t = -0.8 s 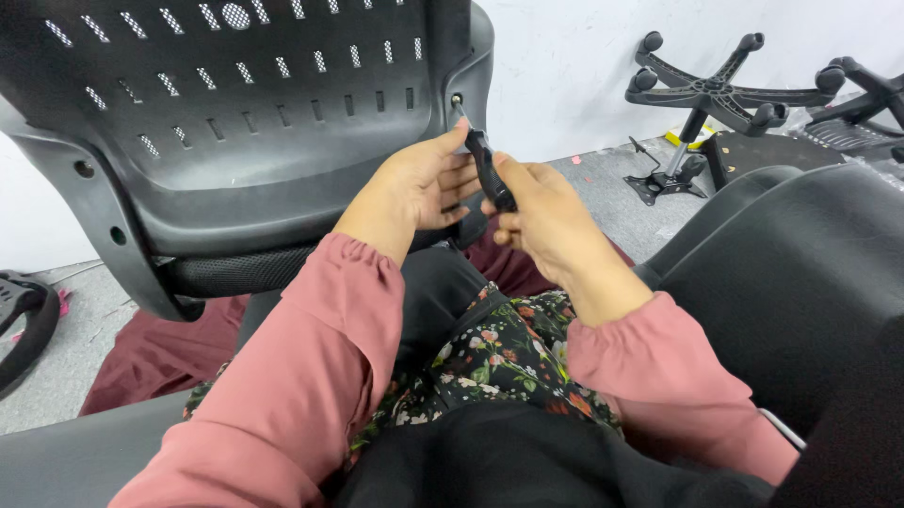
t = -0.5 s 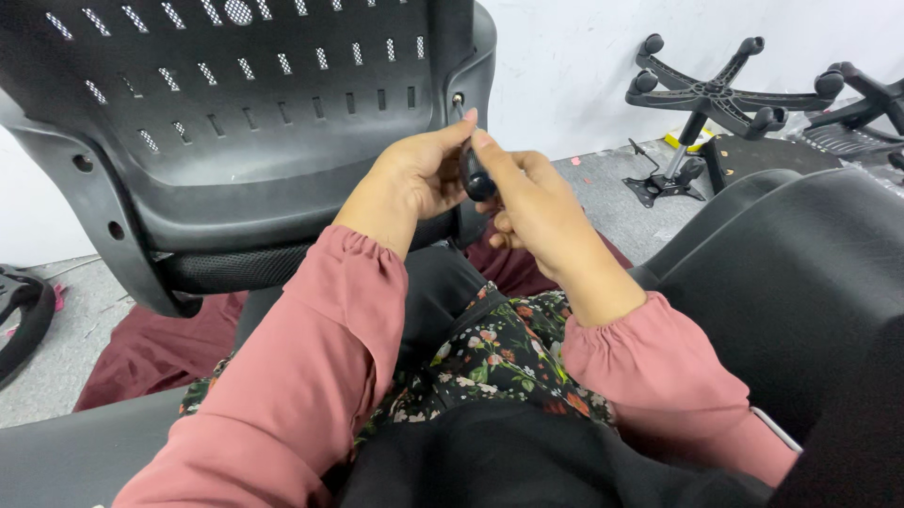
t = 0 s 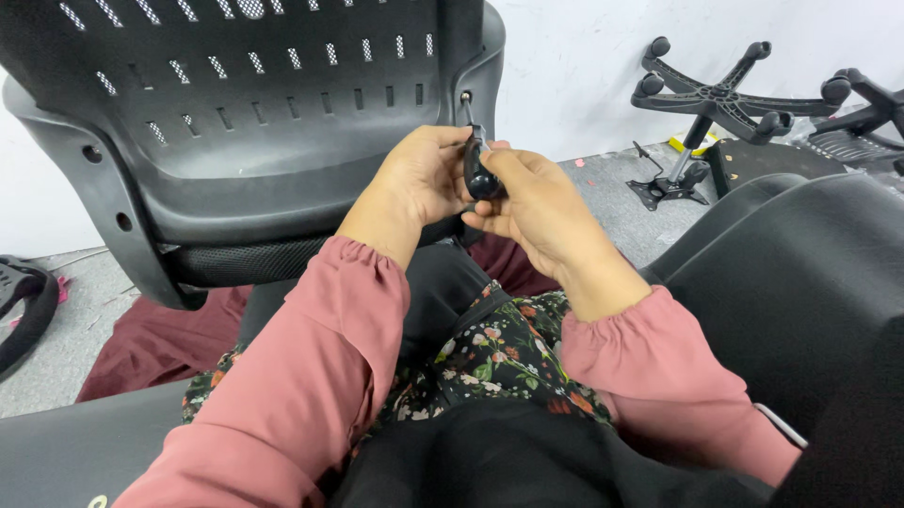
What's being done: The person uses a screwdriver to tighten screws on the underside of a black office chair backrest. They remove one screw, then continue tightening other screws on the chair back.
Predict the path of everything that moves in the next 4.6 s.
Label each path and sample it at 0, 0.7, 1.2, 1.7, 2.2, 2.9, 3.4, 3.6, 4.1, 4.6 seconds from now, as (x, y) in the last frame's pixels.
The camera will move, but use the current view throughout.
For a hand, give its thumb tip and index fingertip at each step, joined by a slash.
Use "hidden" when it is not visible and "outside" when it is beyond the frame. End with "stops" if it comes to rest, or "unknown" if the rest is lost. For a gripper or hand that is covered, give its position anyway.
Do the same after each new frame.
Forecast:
black-handled screwdriver: (480, 167) (498, 167) (494, 171) (487, 171) (500, 167) (502, 167) (511, 156) (502, 162) (506, 145) (509, 156)
left hand: (465, 122)/(484, 143) (500, 119)/(507, 159) (490, 130)/(493, 153) (488, 119)/(491, 155) (504, 120)/(516, 149) (490, 128)/(500, 152) (496, 119)/(499, 155) (491, 124)/(504, 144) (482, 118)/(494, 143) (487, 125)/(493, 143)
right hand: (488, 153)/(476, 163) (504, 151)/(509, 174) (516, 153)/(489, 176) (504, 157)/(484, 174) (509, 156)/(491, 177) (517, 154)/(495, 178) (495, 161)/(506, 178) (507, 144)/(491, 175) (505, 145)/(498, 173) (512, 151)/(522, 160)

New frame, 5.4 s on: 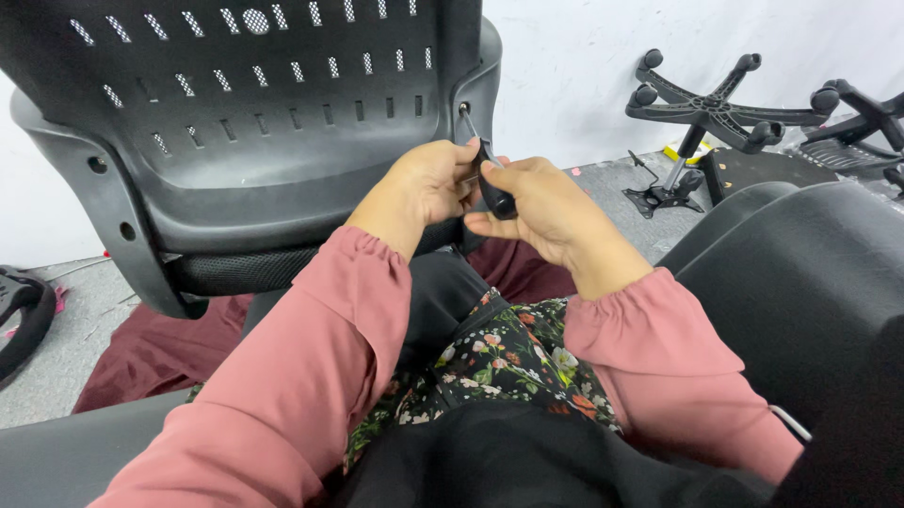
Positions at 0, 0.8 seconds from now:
right hand: (488, 162)/(481, 178) (507, 149)/(513, 185)

